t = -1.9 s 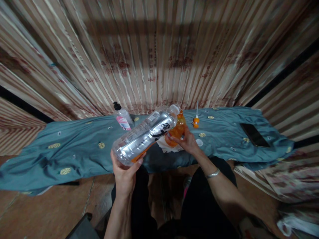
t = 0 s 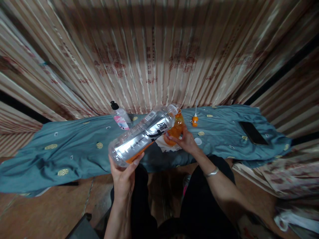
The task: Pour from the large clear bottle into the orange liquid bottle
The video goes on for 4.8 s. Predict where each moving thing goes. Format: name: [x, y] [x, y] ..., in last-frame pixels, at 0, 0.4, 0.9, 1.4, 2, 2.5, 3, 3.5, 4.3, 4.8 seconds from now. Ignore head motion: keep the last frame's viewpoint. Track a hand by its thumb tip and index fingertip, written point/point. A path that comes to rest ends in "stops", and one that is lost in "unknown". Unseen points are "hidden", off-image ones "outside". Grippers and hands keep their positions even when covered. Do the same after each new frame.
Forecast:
large clear bottle with silver and orange label: [142, 137] [141, 136] [141, 137] [143, 138] [143, 137] [143, 138] [143, 137] [144, 136] [148, 140] [147, 142]
left hand: [139, 157]/[119, 142] [137, 157]/[119, 142] [138, 158]/[119, 143] [140, 161]/[116, 143] [138, 158]/[122, 145] [138, 158]/[123, 145] [136, 155]/[119, 143] [137, 153]/[120, 143] [141, 159]/[127, 149] [148, 167]/[125, 150]

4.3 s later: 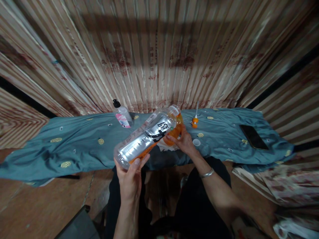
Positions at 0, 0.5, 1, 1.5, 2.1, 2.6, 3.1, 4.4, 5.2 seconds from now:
left hand: [138, 155]/[126, 145] [144, 163]/[124, 147] [145, 162]/[122, 146] [145, 162]/[121, 150] [146, 163]/[122, 150] [147, 164]/[122, 151] stops

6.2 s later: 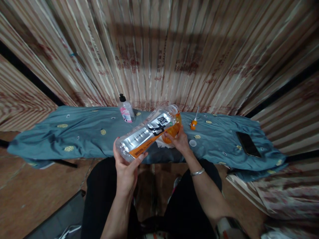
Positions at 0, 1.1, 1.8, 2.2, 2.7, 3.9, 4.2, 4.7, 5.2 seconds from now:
left hand: [144, 154]/[120, 136] [143, 150]/[124, 137] [141, 151]/[119, 135] [142, 150]/[118, 134] [142, 149]/[116, 132] stops

